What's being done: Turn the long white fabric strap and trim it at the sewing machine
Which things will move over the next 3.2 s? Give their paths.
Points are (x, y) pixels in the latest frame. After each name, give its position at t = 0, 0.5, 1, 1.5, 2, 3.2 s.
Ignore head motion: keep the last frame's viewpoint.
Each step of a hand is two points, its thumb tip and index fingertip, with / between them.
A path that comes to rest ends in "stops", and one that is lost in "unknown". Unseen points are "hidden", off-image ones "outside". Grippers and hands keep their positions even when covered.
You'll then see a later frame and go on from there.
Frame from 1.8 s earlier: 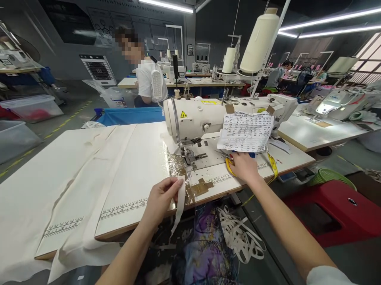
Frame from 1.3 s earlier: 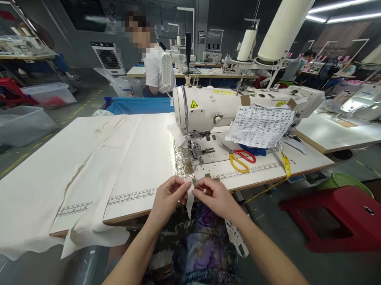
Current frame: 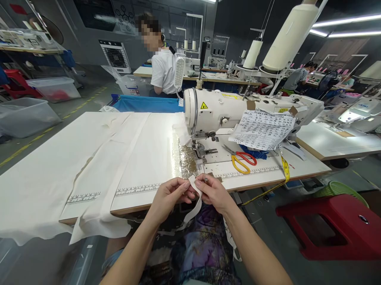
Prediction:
white fabric strap: (195, 207) (197, 209) (195, 208) (181, 202) (150, 224) (157, 231)
thin metal turning tool: (202, 181) (203, 181) (203, 181) (195, 187) (155, 197) (173, 194)
left hand: (192, 184)/(192, 189) (193, 183)/(192, 190) (193, 184)/(191, 189) (175, 181)/(176, 185) (136, 188)/(139, 189) (156, 202)/(162, 209)
right hand: (195, 180)/(198, 185) (195, 180)/(199, 185) (194, 181)/(197, 185) (187, 194)/(189, 192) (152, 208)/(156, 211) (163, 198)/(165, 196)

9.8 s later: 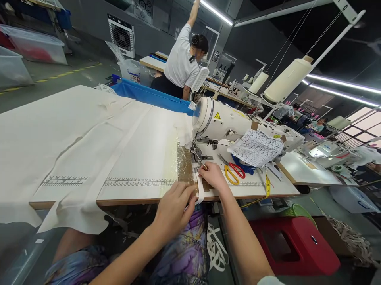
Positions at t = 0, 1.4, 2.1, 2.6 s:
white fabric strap: (201, 192) (197, 199) stops
thin metal turning tool: (200, 160) (205, 173) (201, 167) (199, 167)
left hand: (194, 197)/(199, 188) (195, 172)/(193, 169) stops
right hand: (200, 170)/(201, 174) (209, 178)/(206, 173) (202, 173)/(200, 172) (200, 170)/(197, 169)

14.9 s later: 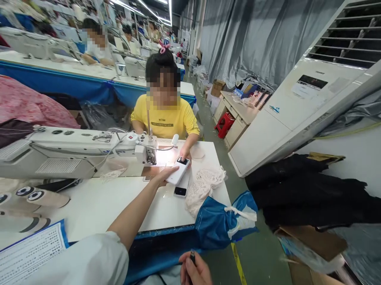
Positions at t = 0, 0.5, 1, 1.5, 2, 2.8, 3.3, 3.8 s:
white power bank with black display: (177, 171) (178, 182) (178, 182) hidden hidden hidden hidden hidden
white power bank with black display: (182, 185) (125, 251) outside hidden hidden hidden hidden hidden
black charging cable: (193, 259) outside outside hidden hidden hidden hidden hidden
left hand: (180, 163)/(179, 168) (124, 242)/(136, 234) unknown

